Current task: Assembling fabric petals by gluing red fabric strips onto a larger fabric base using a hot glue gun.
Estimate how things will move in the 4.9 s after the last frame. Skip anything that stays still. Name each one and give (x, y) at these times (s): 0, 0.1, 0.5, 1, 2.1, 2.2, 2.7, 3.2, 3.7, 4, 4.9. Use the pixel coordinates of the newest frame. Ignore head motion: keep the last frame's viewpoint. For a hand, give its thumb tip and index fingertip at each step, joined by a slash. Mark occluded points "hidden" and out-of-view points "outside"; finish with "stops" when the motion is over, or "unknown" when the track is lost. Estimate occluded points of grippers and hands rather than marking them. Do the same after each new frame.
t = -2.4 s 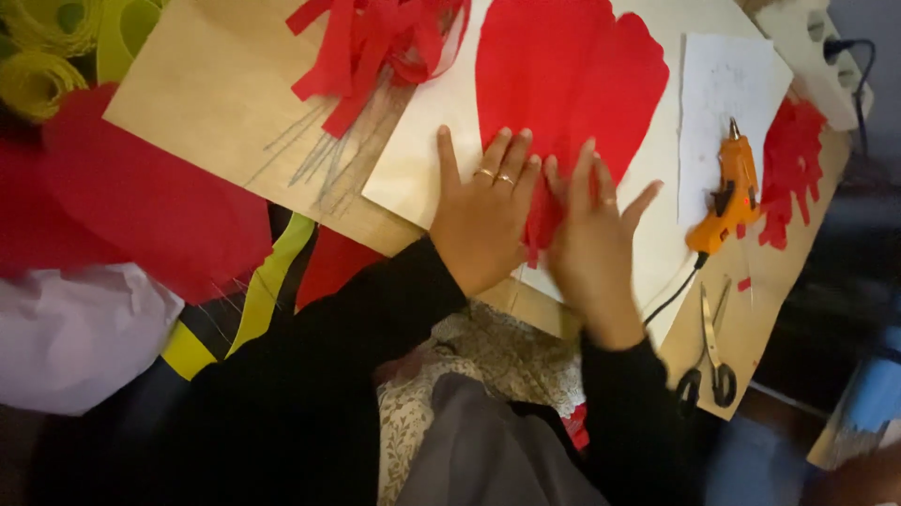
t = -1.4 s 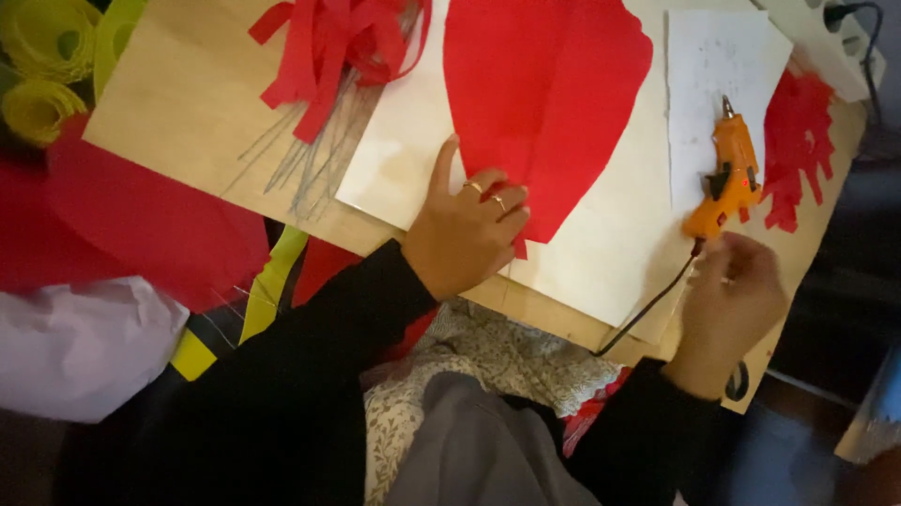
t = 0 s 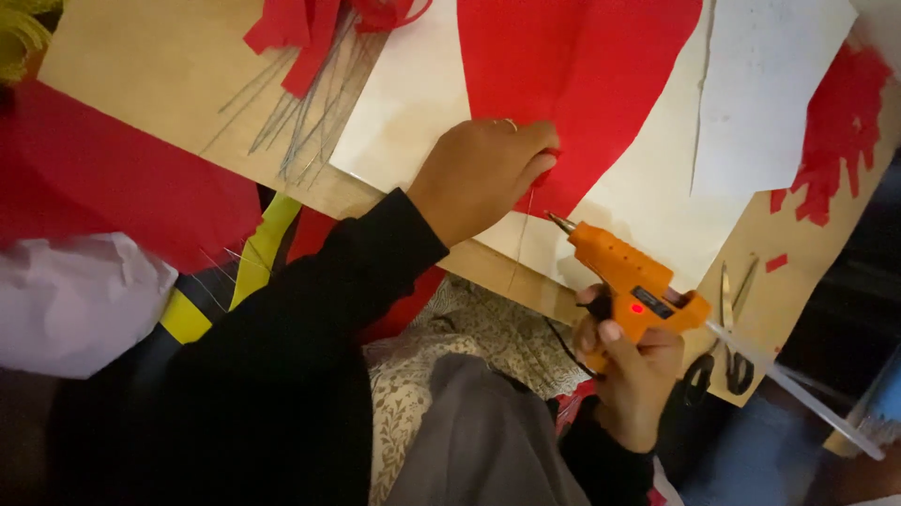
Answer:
orange hot glue gun: (633, 284) (619, 278) (611, 274) (623, 275) (609, 262) (607, 262) (605, 264) (606, 267) (602, 273) stops
left hand: (547, 156)/(539, 150) (548, 157)/(535, 151) (542, 161)/(547, 150) (533, 170)/(541, 161) (532, 233)/(543, 162) (529, 234)/(546, 159) (530, 235)/(544, 160) (532, 235)/(545, 160) (523, 232)/(543, 165) stops
right hand: (608, 329)/(611, 292) (603, 317)/(604, 285) (604, 304)/(605, 273) (617, 307)/(603, 276) (597, 297)/(598, 263) (594, 294)/(598, 261) (595, 299)/(592, 269) (596, 300)/(596, 269) (593, 309)/(597, 272) (589, 308)/(592, 271) (590, 302)/(585, 285)

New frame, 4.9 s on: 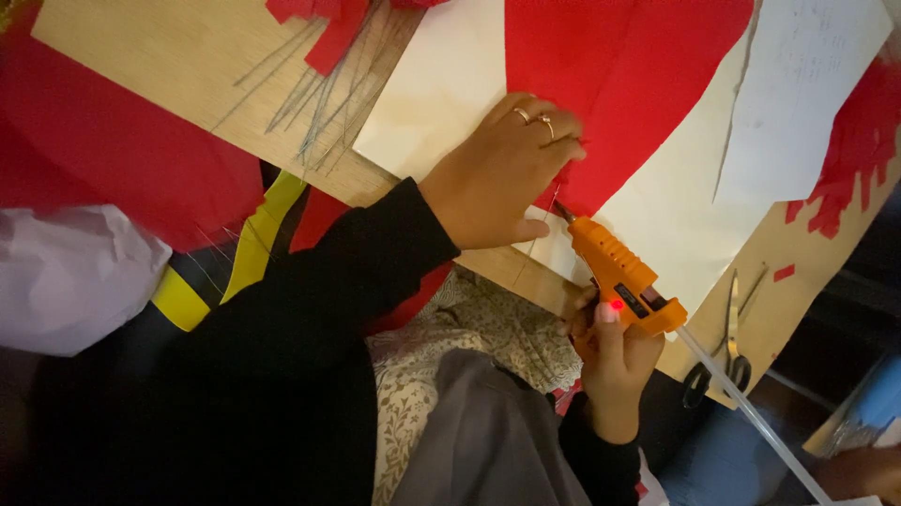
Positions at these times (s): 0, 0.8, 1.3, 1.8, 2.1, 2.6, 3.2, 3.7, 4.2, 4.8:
orange hot glue gun: (621, 277) (617, 280) (619, 284) (678, 273) (814, 189) (766, 171) stops
narrow red fabric strip: (588, 124) (589, 122) (587, 121) (589, 125) (599, 120) (596, 131) (573, 152) (575, 167) (565, 185) (561, 183)
left hand: (543, 221)/(573, 158) (549, 221)/(575, 157) (546, 221)/(572, 158) (542, 223)/(571, 162) (540, 218)/(589, 148) (536, 214)/(592, 140) (550, 211)/(602, 117) (542, 214)/(591, 135) (557, 224)/(578, 149) (541, 222)/(573, 144)
right hand: (607, 305)/(602, 286) (601, 307)/(596, 291) (605, 312)/(614, 300) (677, 304)/(645, 270) (836, 231)/(784, 209) (600, 181)/(604, 166) (569, 194)/(573, 180) (586, 200)/(578, 184) (559, 230)/(566, 213) (589, 249)/(560, 217)

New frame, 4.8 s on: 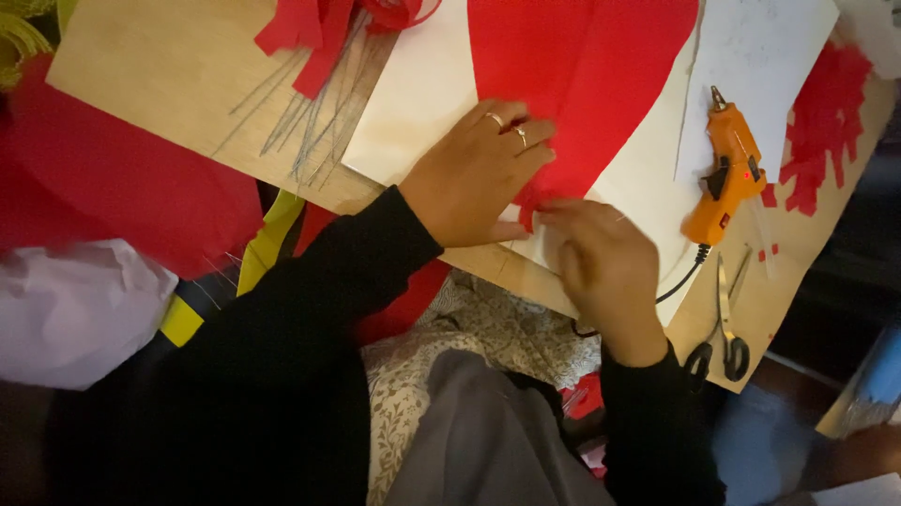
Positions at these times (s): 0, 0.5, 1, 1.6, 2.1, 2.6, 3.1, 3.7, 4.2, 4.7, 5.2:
black-handled scissors: (724, 323) (724, 323) (724, 323) (724, 323) (724, 323) (724, 323) (738, 326) (706, 389) (627, 273) (593, 230) (591, 229)
narrow red fabric strip: (539, 186) (540, 182) (556, 160) (556, 160) (556, 160) (556, 160) (556, 160) (546, 164) (546, 151) (536, 142) (536, 139)
left hand: (526, 226)/(547, 150) (525, 227)/(548, 152) (530, 236)/(549, 144) (522, 237)/(551, 141) (517, 254)/(551, 137) (531, 254)/(568, 154) (532, 234)/(537, 225) (526, 192)/(524, 190) (519, 177)/(523, 176) (518, 176)/(512, 179) (516, 173)/(508, 175)
right hand: (573, 245)/(542, 217) (560, 227)/(536, 195) (591, 246)/(550, 202) (528, 236)/(522, 198) (550, 216)/(550, 157) (558, 347)/(557, 333) (716, 356)/(739, 337) (693, 438)/(705, 379) (633, 316)/(654, 261) (614, 274)/(605, 209) (614, 270)/(602, 210)

